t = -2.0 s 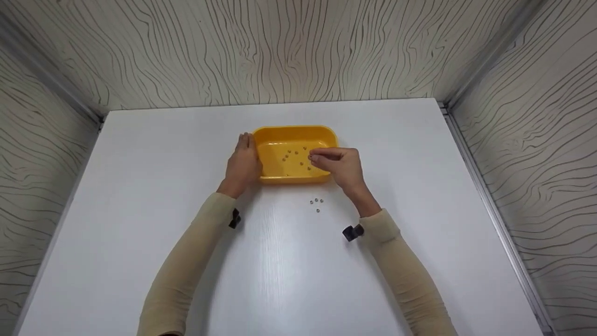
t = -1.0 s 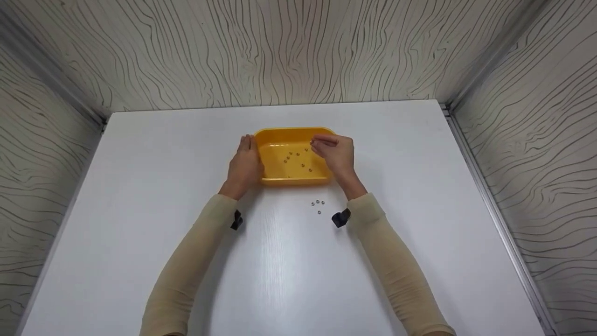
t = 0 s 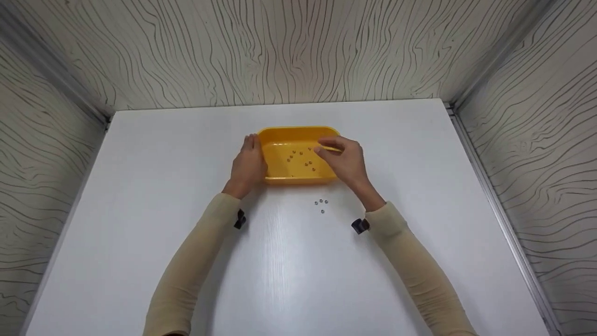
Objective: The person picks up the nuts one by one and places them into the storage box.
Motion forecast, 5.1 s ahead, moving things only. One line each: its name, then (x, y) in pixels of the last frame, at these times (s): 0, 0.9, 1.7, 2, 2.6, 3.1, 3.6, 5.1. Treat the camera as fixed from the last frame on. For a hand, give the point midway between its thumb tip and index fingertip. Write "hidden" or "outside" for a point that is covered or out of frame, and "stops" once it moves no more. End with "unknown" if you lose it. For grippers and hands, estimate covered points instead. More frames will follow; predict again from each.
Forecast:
small metal nut: (323, 211) (323, 211) hidden hidden (320, 213) (320, 213) (319, 209) (309, 177)
right hand: (323, 153) (324, 201) (325, 226) (331, 228) (333, 227) (333, 226) (333, 223) (318, 189)

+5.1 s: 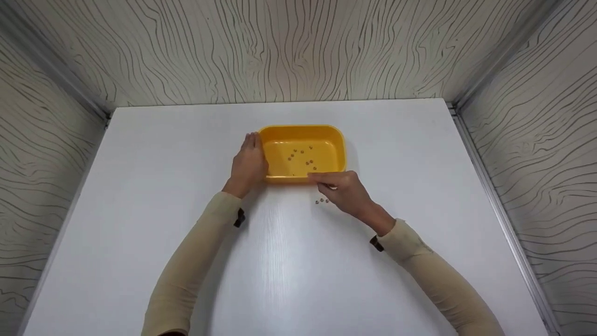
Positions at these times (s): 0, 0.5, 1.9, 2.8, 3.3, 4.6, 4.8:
small metal nut: (310, 176) (312, 159) (289, 149) (280, 170) stops
right hand: (319, 189) (319, 168) (298, 154) (301, 158) (314, 178) (335, 216) (333, 218)

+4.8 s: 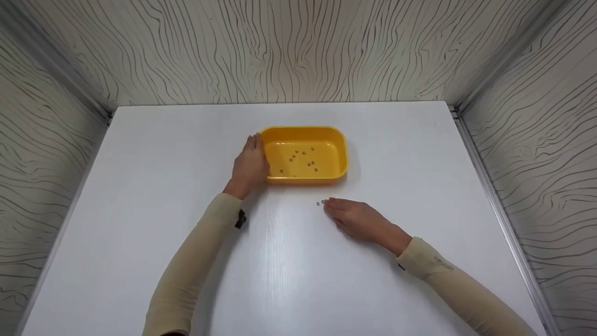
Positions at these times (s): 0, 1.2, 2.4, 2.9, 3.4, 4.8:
small metal nut: (326, 203) (330, 212) (329, 210) (329, 206) (329, 200) (314, 166)
right hand: (334, 220) (343, 224) (342, 224) (342, 220) (341, 215) (324, 179)

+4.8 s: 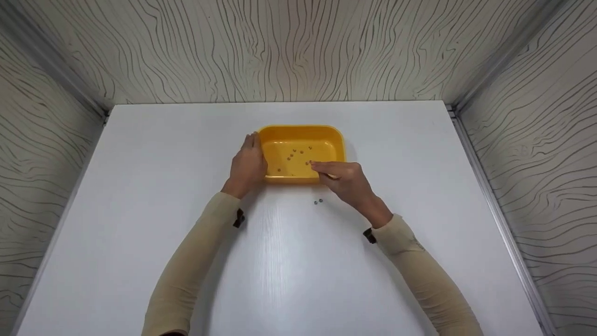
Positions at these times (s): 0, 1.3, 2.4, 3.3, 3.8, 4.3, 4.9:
small metal nut: (312, 165) (288, 149) (266, 159) stops
right hand: (322, 178) (297, 156) (294, 149) (306, 182) (318, 202) (328, 210) (331, 217)

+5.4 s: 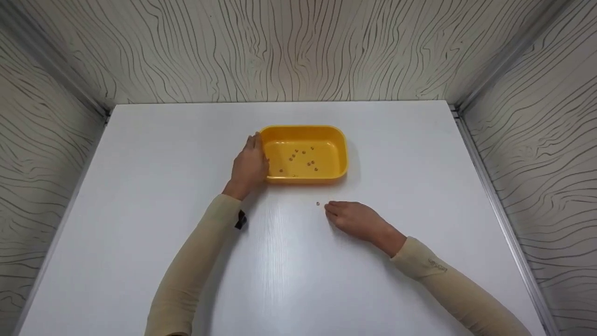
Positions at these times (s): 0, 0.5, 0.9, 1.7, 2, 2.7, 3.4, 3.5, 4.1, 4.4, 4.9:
small metal nut: (326, 206) (329, 211) (327, 213) (325, 206) (324, 202) (317, 194) (309, 181) (307, 176) (302, 159) (298, 147) (289, 141)
right hand: (339, 221) (341, 221) (340, 222) (336, 219) (336, 216) (326, 210) (317, 191) (315, 187) (310, 166) (308, 153) (299, 146)

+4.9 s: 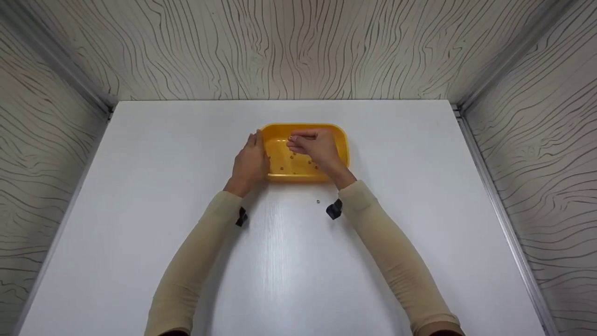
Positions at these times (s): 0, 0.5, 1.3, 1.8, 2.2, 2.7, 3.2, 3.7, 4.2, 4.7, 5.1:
right hand: (300, 144) (295, 145) (302, 147) (310, 168) (312, 192) (319, 206) (322, 214) (328, 218) stops

